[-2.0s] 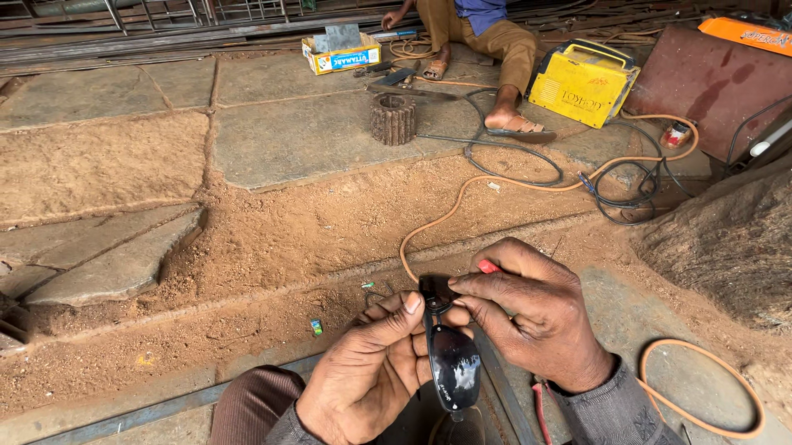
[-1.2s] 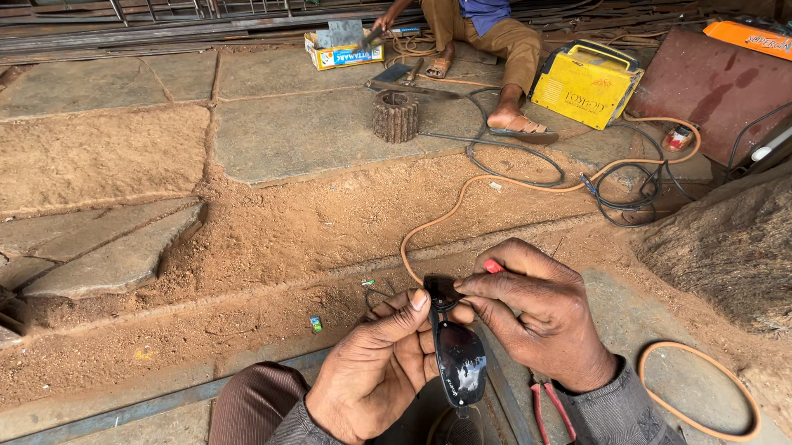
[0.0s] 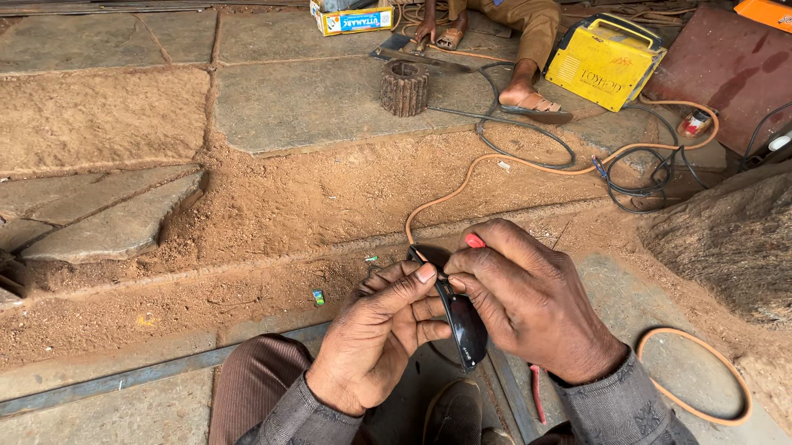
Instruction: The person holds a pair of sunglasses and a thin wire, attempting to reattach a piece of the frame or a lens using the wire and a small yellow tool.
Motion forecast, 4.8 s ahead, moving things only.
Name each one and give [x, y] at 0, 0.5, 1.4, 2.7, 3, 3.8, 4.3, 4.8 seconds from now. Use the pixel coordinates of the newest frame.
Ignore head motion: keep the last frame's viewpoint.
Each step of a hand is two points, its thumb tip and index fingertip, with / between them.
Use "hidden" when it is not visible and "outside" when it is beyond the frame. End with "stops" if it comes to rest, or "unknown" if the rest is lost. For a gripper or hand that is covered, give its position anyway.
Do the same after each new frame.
black sunglasses: [458, 314] [449, 315] [442, 307] [449, 296] [451, 297] [453, 293] [448, 327] [458, 320]
small red and yellow screwdriver: [474, 242] [464, 236] [461, 243] [464, 238] [470, 238] [472, 241] [465, 286] [520, 330]
left hand: [420, 271]/[434, 273] [413, 274]/[427, 274] [412, 279]/[421, 280] [423, 271]/[435, 278] [425, 273]/[440, 276] [433, 276]/[446, 271] [431, 306]/[445, 307] [439, 315]/[454, 311]
right hand: [457, 282]/[456, 264] [449, 281]/[449, 262] [446, 284]/[444, 265] [450, 277]/[449, 262] [455, 280]/[456, 262] [457, 282]/[456, 265] [459, 318]/[443, 305] [491, 285]/[488, 300]

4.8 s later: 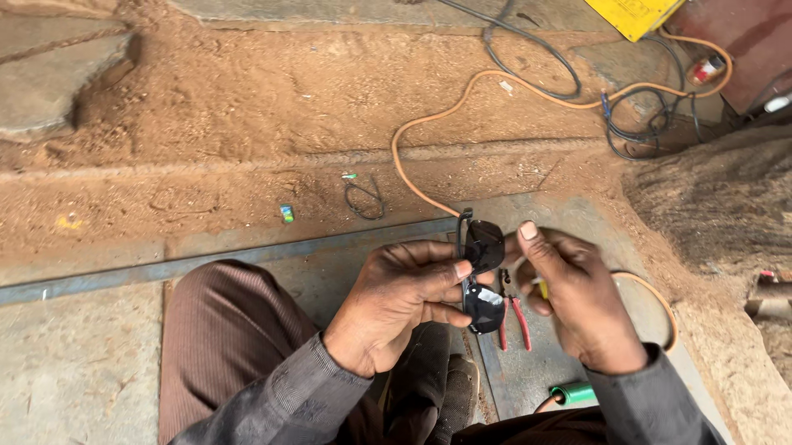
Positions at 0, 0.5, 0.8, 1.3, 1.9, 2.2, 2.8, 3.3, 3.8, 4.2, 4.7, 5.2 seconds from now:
black sunglasses: [480, 273] [496, 288] [493, 290] [500, 291] [497, 285] [497, 287] stops
small red and yellow screwdriver: [542, 287] [523, 283] [529, 287] [536, 293] [545, 300] [591, 248] [529, 255] [524, 263] [516, 266] stops
left hand: [461, 267]/[473, 260] [480, 260]/[495, 262] [478, 262]/[490, 268] [488, 278]/[497, 280] [488, 277]/[495, 278] [481, 268]/[490, 272] [492, 265]/[501, 270] [493, 268]/[503, 271] [495, 266]/[501, 275] [498, 264]/[505, 272] [498, 267]/[505, 274] [493, 268]/[499, 275]
right hand: [518, 233]/[507, 248] [510, 234]/[497, 241] [509, 239]/[499, 251] [522, 256]/[519, 277] [534, 245]/[523, 262] [589, 246]/[617, 199] [523, 251]/[539, 221] [518, 254]/[533, 224] [515, 257]/[517, 235] [523, 255]/[532, 228] [523, 256]/[529, 229] [501, 261]/[521, 231]

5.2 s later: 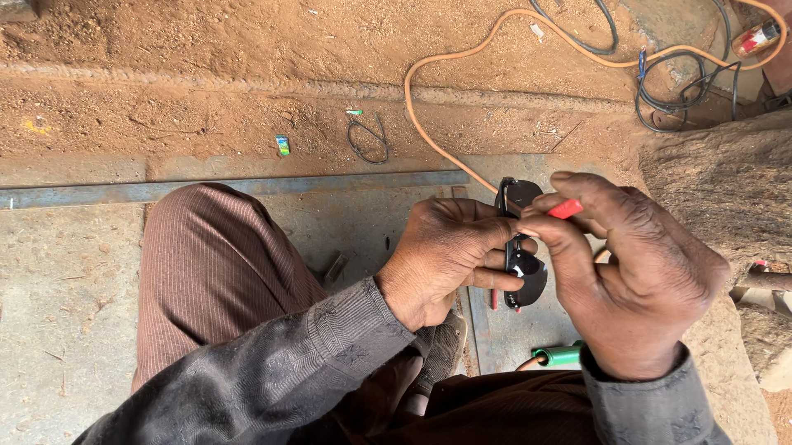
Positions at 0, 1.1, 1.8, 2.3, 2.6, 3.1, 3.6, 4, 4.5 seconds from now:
black sunglasses: [521, 247] [523, 248] [515, 243] [513, 244] [518, 247] [516, 243] [530, 244] [531, 255] [547, 246]
small red and yellow screwdriver: [553, 216] [558, 224] [546, 230] [552, 230] [563, 239] [584, 304] [581, 312] [583, 326] hidden
left hand: [515, 222]/[518, 231] [521, 230]/[520, 242] [510, 227]/[515, 230] [508, 230]/[512, 234] [511, 234]/[515, 237] [501, 261]/[512, 256] [506, 262]/[509, 260] [520, 265]/[532, 257] [523, 295]/[545, 269]
right hand: [536, 212]/[568, 178] [550, 210]/[595, 198] [546, 222]/[596, 223] [549, 226]/[599, 222] [542, 230]/[594, 237] [574, 220]/[550, 228] [566, 244]/[547, 240] [557, 259]/[545, 257] [583, 292]/[584, 271]

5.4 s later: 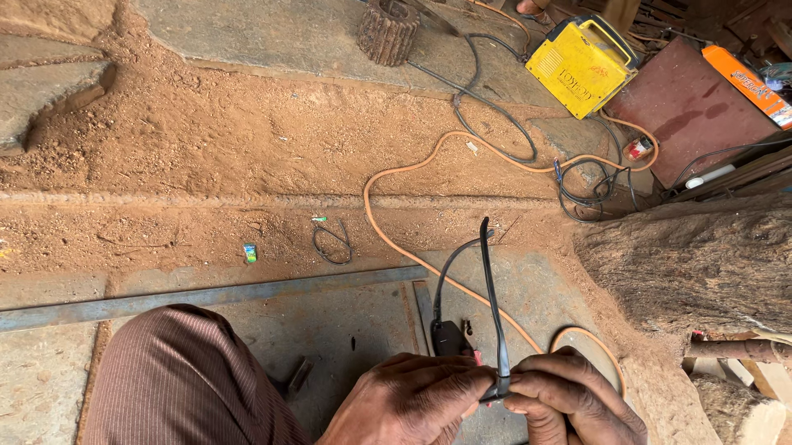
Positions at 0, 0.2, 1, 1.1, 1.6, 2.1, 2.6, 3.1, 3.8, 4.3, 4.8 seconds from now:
black sunglasses: [476, 352] [472, 356] [463, 354] [463, 356] [472, 368] [436, 351] [433, 345] [436, 350] [433, 347] [403, 336] [392, 332]
small red and yellow screwdriver: hidden hidden hidden hidden hidden [530, 375] [526, 431] [520, 420] [516, 415] [484, 401] [458, 393]
left hand: [458, 410]/[482, 376] [470, 432]/[480, 386] [487, 424]/[469, 400] [483, 431]/[468, 401] [480, 432]/[470, 412] [447, 400]/[437, 381] [446, 392]/[435, 378] [446, 397]/[433, 381] [445, 394]/[434, 378] [421, 383]/[403, 370] [409, 384]/[398, 357]
right hand: [514, 388]/[520, 374] [511, 391]/[518, 377] [502, 426]/[513, 392] [504, 426]/[517, 392] [505, 442]/[507, 399] [563, 335]/[548, 317] [550, 406]/[524, 404] [568, 420]/[533, 414] [570, 431]/[534, 418] [494, 431]/[495, 392] [470, 416]/[467, 367]

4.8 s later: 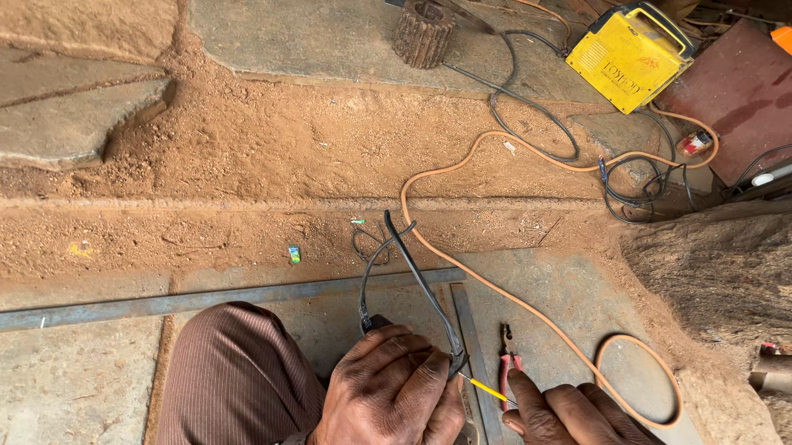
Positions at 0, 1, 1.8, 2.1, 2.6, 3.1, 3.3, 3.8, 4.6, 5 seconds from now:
black sunglasses: [439, 334] [421, 359] [432, 345] [437, 353] [441, 353] [442, 351] [443, 349] [439, 347] [446, 338] [442, 337]
small red and yellow screwdriver: [502, 397] [505, 403] [478, 383] [469, 389] [506, 392] [480, 432] [484, 434] [487, 417] [473, 377] [471, 397]
left hand: [456, 385]/[446, 358] [422, 369]/[425, 366] [437, 365]/[446, 354] [436, 381]/[447, 372] [431, 369]/[446, 357] [434, 365]/[449, 350] [435, 366]/[449, 350] [429, 363]/[444, 345] [445, 366]/[450, 343] [449, 372]/[444, 338]
right hand: [515, 421]/[512, 372] [466, 402]/[475, 385] [475, 365]/[457, 345] [474, 372]/[460, 356] [479, 375]/[485, 363] [461, 394]/[479, 391] [465, 395]/[483, 391] [464, 393]/[477, 391] [464, 365]/[473, 345] [470, 371]/[483, 362]

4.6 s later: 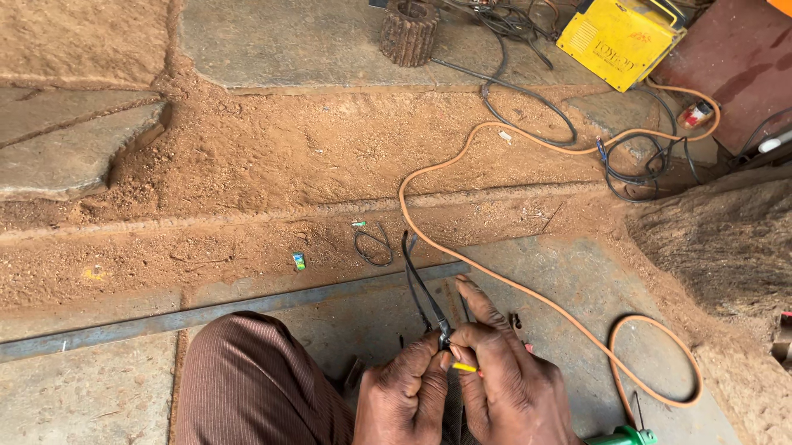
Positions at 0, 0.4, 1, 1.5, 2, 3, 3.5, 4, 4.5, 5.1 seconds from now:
black sunglasses: [442, 331] [437, 330] [442, 335] [441, 334] [449, 369] [457, 366] [453, 359] [455, 357] [441, 351] [451, 351]
small red and yellow screwdriver: [469, 367] [468, 386] [494, 358] [489, 339] [465, 354] [491, 336] [487, 358] [487, 360] [464, 376] [491, 366]
left hand: [443, 358]/[446, 335] [448, 364]/[441, 331] [445, 361]/[446, 338] [444, 361]/[446, 343] [443, 358]/[451, 367] [447, 366]/[458, 363] [446, 374]/[455, 365] [457, 376]/[464, 365] [447, 377]/[454, 362] [455, 375]/[455, 367]
right hand: [461, 356]/[467, 336] [466, 361]/[476, 351] [466, 336]/[472, 333] [456, 335]/[461, 326] [472, 348]/[445, 333] [477, 357]/[470, 342] [469, 366]/[484, 346] [470, 364]/[485, 329] [468, 370]/[472, 347] [477, 360]/[490, 340]

